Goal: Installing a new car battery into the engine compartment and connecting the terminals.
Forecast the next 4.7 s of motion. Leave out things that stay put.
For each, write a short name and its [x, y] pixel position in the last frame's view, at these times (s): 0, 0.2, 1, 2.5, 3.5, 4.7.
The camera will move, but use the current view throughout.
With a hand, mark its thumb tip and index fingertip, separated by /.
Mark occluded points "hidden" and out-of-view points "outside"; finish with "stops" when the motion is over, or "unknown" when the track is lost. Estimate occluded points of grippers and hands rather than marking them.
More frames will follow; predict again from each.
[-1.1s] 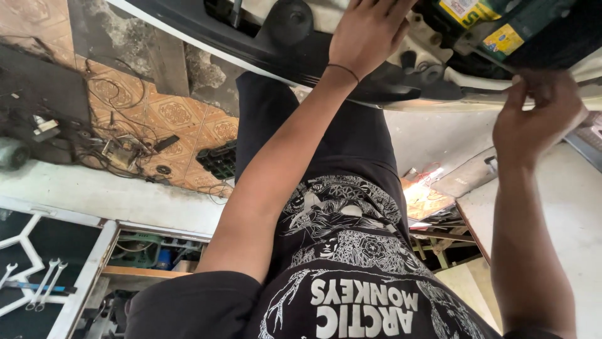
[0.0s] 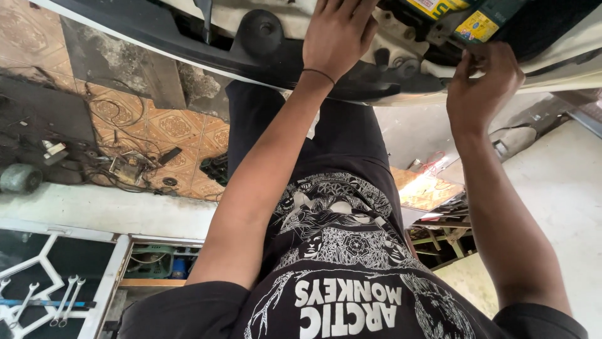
left hand: [370, 12]/outside [371, 9]/outside [369, 10]/outside [367, 14]/[366, 15] [367, 13]/outside [370, 13]/outside
right hand: [468, 54]/[466, 54] [461, 45]/[457, 46] [461, 43]/[455, 44] [452, 45]/[447, 51] [444, 37]/[455, 30] [440, 45]/[444, 45]

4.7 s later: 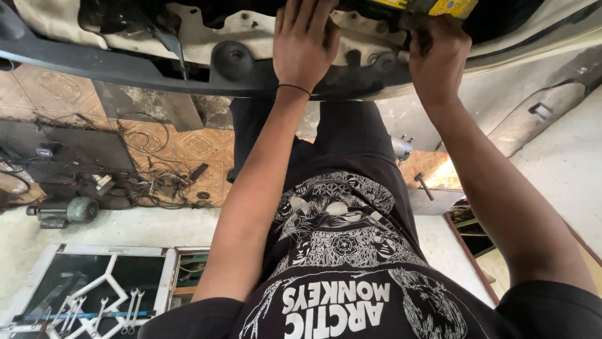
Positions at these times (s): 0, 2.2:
left hand: [333, 17]/outside [339, 21]/[330, 30]
right hand: [415, 31]/[418, 30] [422, 35]/[431, 45]

